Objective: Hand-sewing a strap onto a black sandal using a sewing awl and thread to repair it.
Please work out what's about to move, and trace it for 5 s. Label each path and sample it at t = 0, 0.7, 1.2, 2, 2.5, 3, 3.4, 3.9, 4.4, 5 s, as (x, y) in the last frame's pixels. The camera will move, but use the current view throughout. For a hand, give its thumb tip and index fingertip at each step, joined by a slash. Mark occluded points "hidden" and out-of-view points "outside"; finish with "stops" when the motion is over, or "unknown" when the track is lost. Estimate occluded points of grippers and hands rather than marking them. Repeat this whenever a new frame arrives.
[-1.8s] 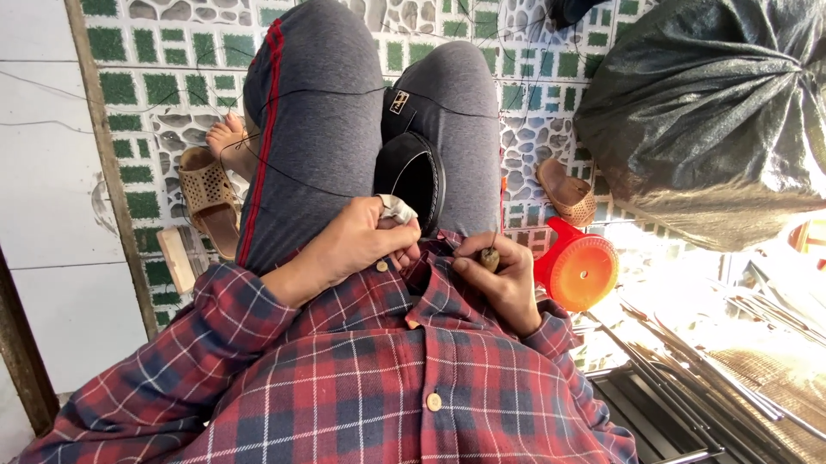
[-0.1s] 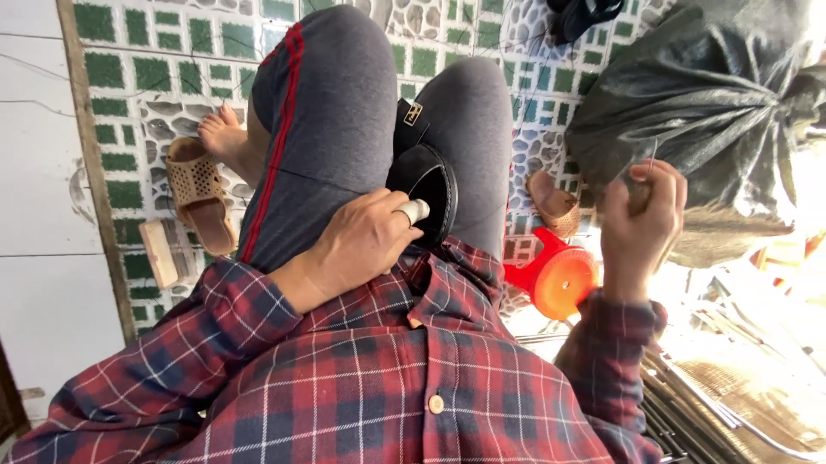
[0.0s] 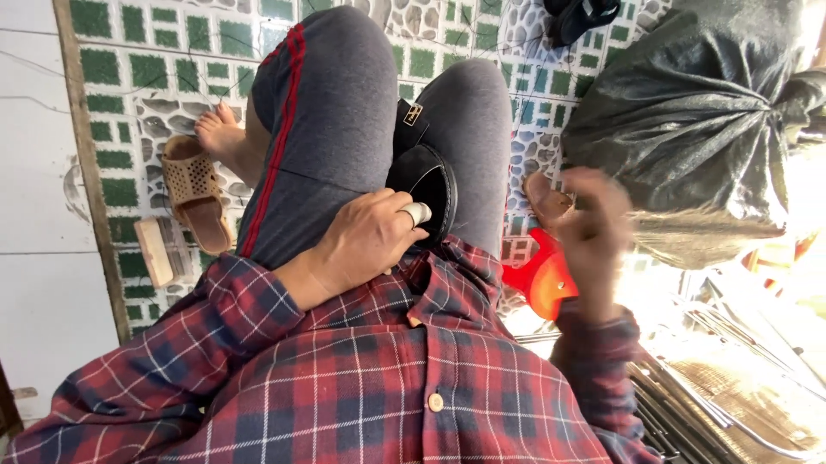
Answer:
wooden-handled sewing awl: (576, 206) (478, 238) (478, 240) (494, 246) (537, 256) (482, 248) (468, 247) (471, 246) (457, 249) (454, 248)
black sandal with labelled strap: (422, 180) (436, 198) (436, 198) (436, 198) (436, 198) (436, 198) (433, 174) (433, 173) (421, 164) (424, 171)
black sewing thread: (329, 182) (320, 183) (492, 177) (492, 179) (343, 128) (329, 154) (318, 174) stops
left hand: (427, 235)/(399, 235) (420, 249)/(413, 245) (437, 134)/(436, 154) (471, 110)/(474, 120) (226, 51)/(254, 51) unknown
right hand: (552, 210)/(562, 188) (444, 235)/(452, 235) (444, 242)/(447, 239) (467, 258)/(465, 254) (538, 248)/(508, 215) (470, 262)/(463, 223) (463, 260)/(450, 227) (476, 257)/(458, 227) (474, 253)/(450, 229) (454, 260)/(441, 234)

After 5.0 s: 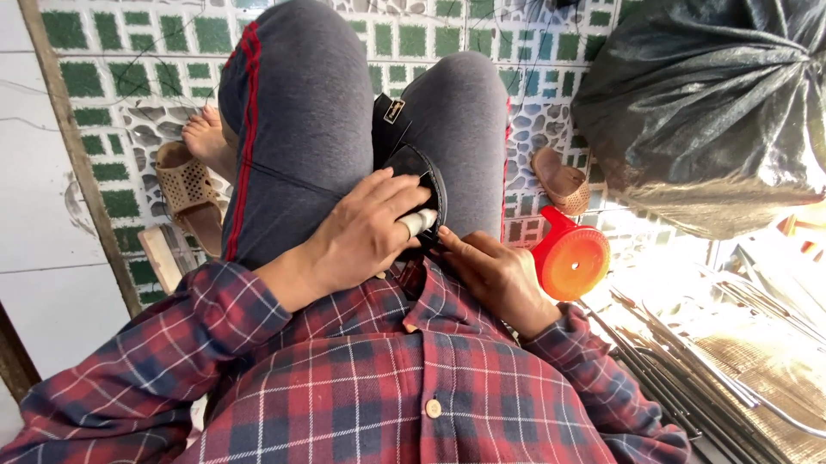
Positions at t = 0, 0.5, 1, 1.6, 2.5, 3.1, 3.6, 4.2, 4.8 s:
wooden-handled sewing awl: (452, 247) (453, 251) (455, 254) (493, 257) (454, 256) (752, 235) (465, 240) (474, 243) (525, 242)
black sewing thread: (299, 182) (306, 196) (307, 191) (325, 192) (310, 186) (302, 186) (306, 201) (449, 197) (307, 191)
left hand: (411, 242)/(409, 223) (428, 263)/(430, 260) (420, 245)/(420, 221) (414, 248)/(405, 243) (426, 230)/(410, 243) (415, 228)/(417, 222) (410, 244)/(401, 236) (497, 119)/(484, 136) (426, 246)/(434, 247)
right hand: (453, 259)/(437, 233) (452, 256)/(436, 234) (472, 263)/(450, 233) (457, 261)/(461, 242) (449, 272)/(443, 245) (810, 204)/(794, 179) (442, 247)/(453, 227) (444, 251)/(443, 250) (508, 242)/(492, 227)

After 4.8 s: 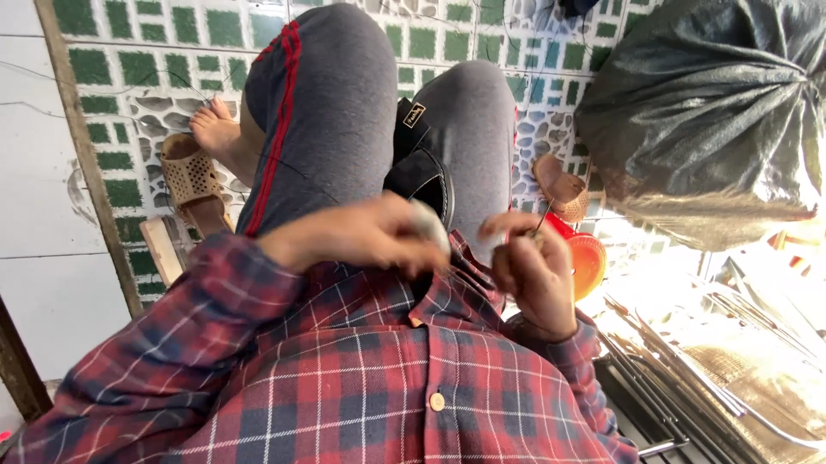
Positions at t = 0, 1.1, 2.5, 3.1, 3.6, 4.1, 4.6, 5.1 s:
wooden-handled sewing awl: (529, 240) (460, 245) (459, 242) (445, 243) (444, 234) (446, 236) (442, 237) (438, 238)
black sewing thread: (310, 183) (301, 156) (301, 156) (301, 156) (263, 203) (274, 212) (302, 222) (291, 213)
left hand: (429, 241)/(436, 243) (420, 226)/(414, 182) (435, 251)/(447, 201) (413, 242)/(415, 210) (215, 193)/(227, 173) (391, 243)/(391, 235) (418, 264)/(424, 258) (418, 236)/(407, 235)
right hand: (511, 239)/(495, 223) (458, 262)/(445, 224) (473, 252)/(452, 230) (449, 249)/(437, 225) (454, 251)/(439, 222) (452, 249)/(442, 225) (449, 243)/(435, 224) (451, 254)/(432, 226)

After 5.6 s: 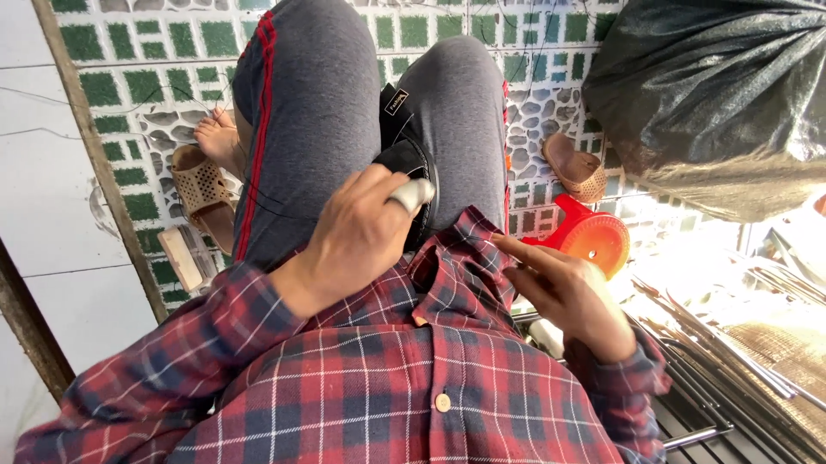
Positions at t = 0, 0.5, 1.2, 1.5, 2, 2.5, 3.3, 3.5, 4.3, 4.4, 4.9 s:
wooden-handled sewing awl: (521, 262) (482, 252) (448, 238) (730, 168) (479, 215) (474, 235) (517, 221) (507, 229) (458, 236) stops
black sewing thread: (284, 210) (293, 205) (291, 208) (292, 205) (292, 207) (439, 197) (303, 192) (342, 178) (300, 168) stops
left hand: (416, 210)/(410, 212) (425, 229)/(411, 235) (410, 214)/(402, 225) (403, 209)/(401, 206) (407, 229)/(411, 225) (445, 95)/(450, 111) (435, 244)/(443, 238) (154, 33)/(167, 32) (430, 249)/(435, 189) (429, 249)/(438, 188) (435, 251)/(442, 192)
right hand: (504, 276)/(492, 241) (443, 259)/(449, 246) (446, 254)/(435, 240) (760, 145)/(750, 110) (460, 238)/(465, 191) (443, 242)/(440, 241) (485, 224)/(482, 219) (484, 237)/(478, 201) (466, 247)/(443, 219) (470, 245)/(444, 215) (468, 245)/(447, 224)

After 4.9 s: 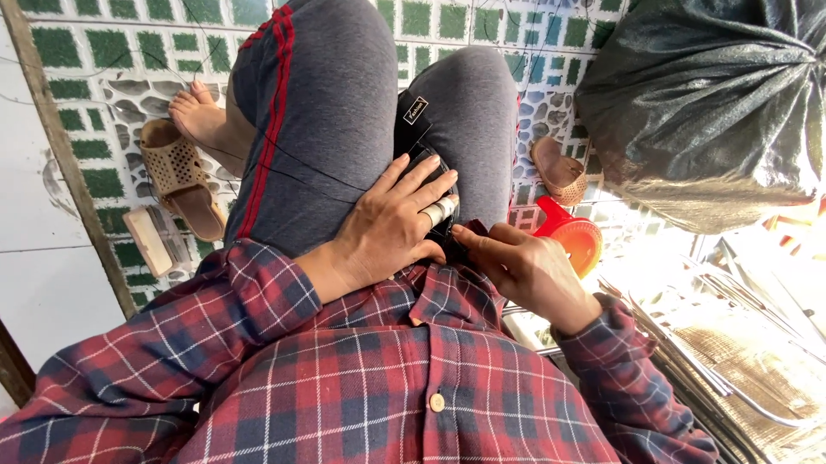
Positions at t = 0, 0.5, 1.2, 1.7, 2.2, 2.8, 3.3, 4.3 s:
wooden-handled sewing awl: (462, 242) (452, 248) (447, 244) (443, 241) (462, 245) (483, 250) (458, 249) (516, 260)
black sewing thread: (312, 171) (312, 171) (295, 173) (297, 189) (313, 195) (322, 184) (316, 185) (325, 186)
left hand: (441, 257)/(454, 199) (430, 258)/(439, 218) (421, 247)/(396, 245) (418, 231)/(408, 237) (436, 234)/(429, 225) (433, 233)/(426, 228) (431, 236)/(417, 228) (419, 250)/(397, 244)
right hand: (476, 255)/(456, 232) (459, 261)/(446, 238) (465, 256)/(443, 233) (463, 257)/(442, 234) (562, 276)/(533, 243) (466, 261)/(470, 236) (454, 253)/(453, 240) (483, 268)/(493, 260)

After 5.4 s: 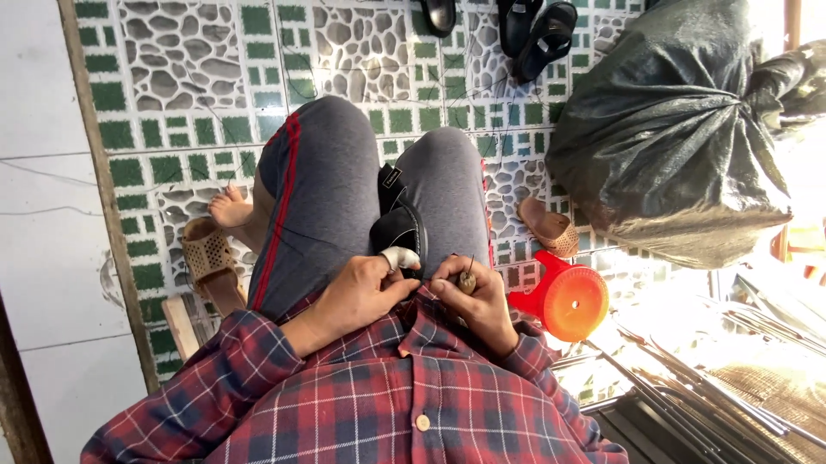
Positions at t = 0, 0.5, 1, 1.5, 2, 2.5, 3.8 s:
wooden-handled sewing awl: (466, 280) (469, 259) (464, 258) (460, 258) (463, 256) (471, 261) (445, 264)
black sewing thread: (316, 241) (325, 225) (325, 231) (319, 232) (314, 229) (319, 232) (322, 229)
left hand: (416, 288)/(404, 283) (413, 270)/(415, 269) (410, 265)/(412, 257) (410, 269)/(415, 262) (408, 268)/(409, 260) (415, 267)/(413, 263) (417, 266)/(407, 271)
right hand: (429, 286)/(434, 282) (440, 265)/(445, 263) (439, 262)/(442, 259) (437, 261)/(440, 259) (437, 255)/(442, 254) (438, 266)/(447, 257) (423, 264)/(429, 265)

